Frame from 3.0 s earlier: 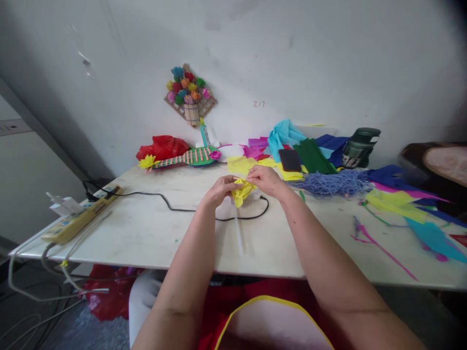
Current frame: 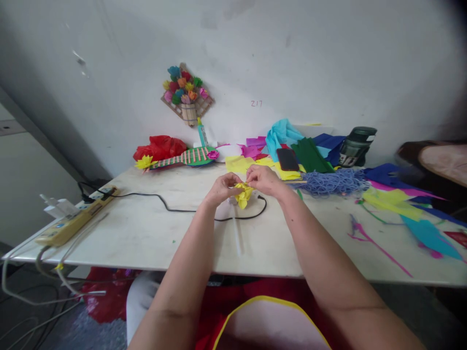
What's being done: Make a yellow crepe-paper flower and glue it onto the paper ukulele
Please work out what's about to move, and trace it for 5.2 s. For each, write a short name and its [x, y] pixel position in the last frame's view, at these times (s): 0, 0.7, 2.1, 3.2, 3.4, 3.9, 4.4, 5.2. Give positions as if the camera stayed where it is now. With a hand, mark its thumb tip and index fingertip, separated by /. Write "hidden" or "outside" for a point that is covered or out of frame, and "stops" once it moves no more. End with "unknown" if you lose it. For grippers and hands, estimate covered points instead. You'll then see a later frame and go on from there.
yellow crepe-paper flower: [243, 194] [241, 189] [238, 183] [236, 182] [234, 182] [228, 179] [226, 176] [219, 173]
white hot glue gun: [234, 202] [234, 202] [234, 202] [234, 202] [234, 202] [234, 202] [234, 202] [228, 194]
thin wooden stick: [283, 182] [282, 180] [282, 181] [282, 180] [281, 180] [284, 177] [292, 193] [292, 201]
left hand: [245, 191]/[239, 184] [240, 188]/[240, 179] [238, 186]/[238, 173] [237, 184]/[237, 173] [236, 183]/[236, 173] [230, 180]/[228, 171] [224, 175]/[222, 166] [218, 172]/[215, 166]
right hand: [250, 183]/[247, 187] [246, 180]/[243, 183] [246, 174]/[243, 178] [246, 175]/[242, 176] [246, 175]/[241, 174] [251, 173]/[250, 174] [267, 188]/[265, 189] [246, 194]/[245, 189]

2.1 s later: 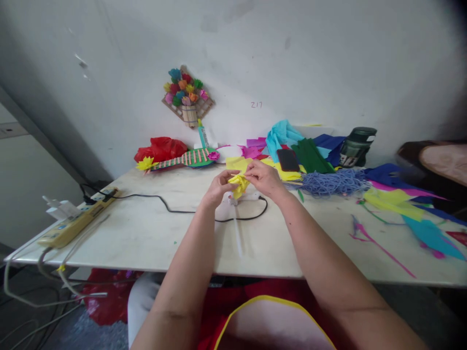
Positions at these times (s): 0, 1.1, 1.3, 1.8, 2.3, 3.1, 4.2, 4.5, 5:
yellow crepe-paper flower: [239, 184] [236, 183] [235, 183] [229, 180] [226, 177] [220, 174] [223, 179] stops
white hot glue gun: [238, 198] [238, 198] [238, 198] [238, 198] [238, 198] [229, 195] [231, 178] stops
thin wooden stick: [283, 182] [282, 181] [282, 180] [285, 177] [293, 193] [293, 201] hidden hidden hidden
left hand: [239, 186]/[239, 174] [238, 185]/[238, 173] [236, 184]/[237, 174] [231, 180]/[229, 172] [225, 176]/[223, 167] [219, 173]/[215, 167] [224, 176]/[220, 169] [225, 176]/[221, 168] [226, 176]/[223, 166]
right hand: [246, 175]/[243, 179] [247, 176]/[243, 176] [247, 176]/[241, 174] [252, 174]/[250, 175] [268, 189]/[266, 190] [246, 195]/[246, 190] [244, 183]/[246, 180] stops

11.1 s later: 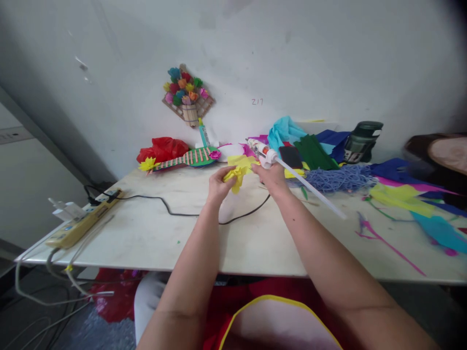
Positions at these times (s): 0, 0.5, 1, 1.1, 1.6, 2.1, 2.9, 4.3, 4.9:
yellow crepe-paper flower: [234, 178] [223, 173] [231, 174] [230, 174] [225, 173] [230, 177] [237, 184] stops
white hot glue gun: [263, 152] [247, 174] [254, 156] [254, 158] [238, 189] [244, 195] stops
left hand: [236, 178]/[235, 168] [224, 171]/[217, 159] [234, 177]/[229, 164] [232, 176]/[227, 163] [224, 171]/[219, 160] [232, 177]/[228, 164] [240, 185]/[239, 169] [243, 185]/[243, 172] [241, 184]/[242, 173]
right hand: [252, 163]/[256, 161] [251, 178]/[254, 177] [249, 167]/[253, 164] [250, 169]/[254, 166] [245, 193]/[244, 187] [251, 179]/[251, 178] [246, 174]/[242, 175] stops

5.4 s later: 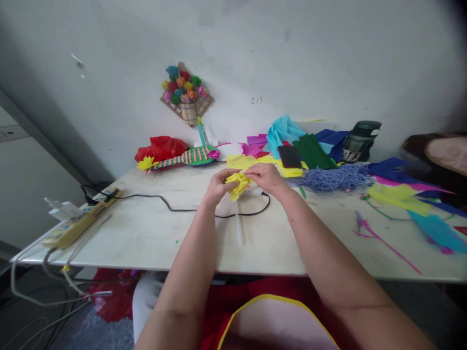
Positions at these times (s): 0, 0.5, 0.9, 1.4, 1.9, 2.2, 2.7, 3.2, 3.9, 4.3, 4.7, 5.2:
left hand: [239, 184]/[240, 171] [239, 182]/[239, 173] [238, 183]/[239, 171] [238, 183]/[239, 174] [239, 183]/[239, 174] [239, 182]/[239, 172] [238, 181]/[237, 173] [233, 177]/[231, 168] [239, 181]/[237, 172] stops
right hand: [247, 174]/[241, 175] [248, 175]/[240, 174] [248, 175]/[241, 176] [247, 176]/[240, 177] [245, 176]/[241, 176] [245, 176]/[240, 176] [246, 175]/[239, 174] [258, 164]/[253, 162] [244, 172]/[243, 170] [246, 174]/[243, 175] stops

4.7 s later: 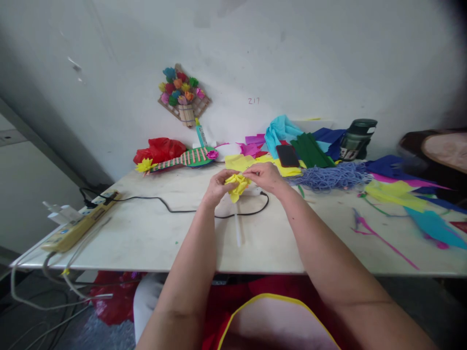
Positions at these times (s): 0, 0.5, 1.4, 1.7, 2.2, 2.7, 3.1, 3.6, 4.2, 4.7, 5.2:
thin wooden stick: [309, 201] [309, 201] [309, 201] [309, 201] [291, 195] [277, 190] [269, 176] [257, 170] [256, 171] stops
left hand: [239, 185]/[238, 174] [238, 186]/[238, 174] [239, 186]/[238, 176] [239, 186]/[237, 177] [237, 183]/[235, 175] [235, 181]/[231, 173] stops
right hand: [245, 174]/[242, 176] [245, 175]/[241, 177] [245, 177]/[242, 179] [245, 177]/[242, 180] [250, 169]/[249, 171] [280, 190]/[277, 186] [275, 181]/[272, 183] [260, 169]/[262, 173] [260, 172]/[262, 173] stops

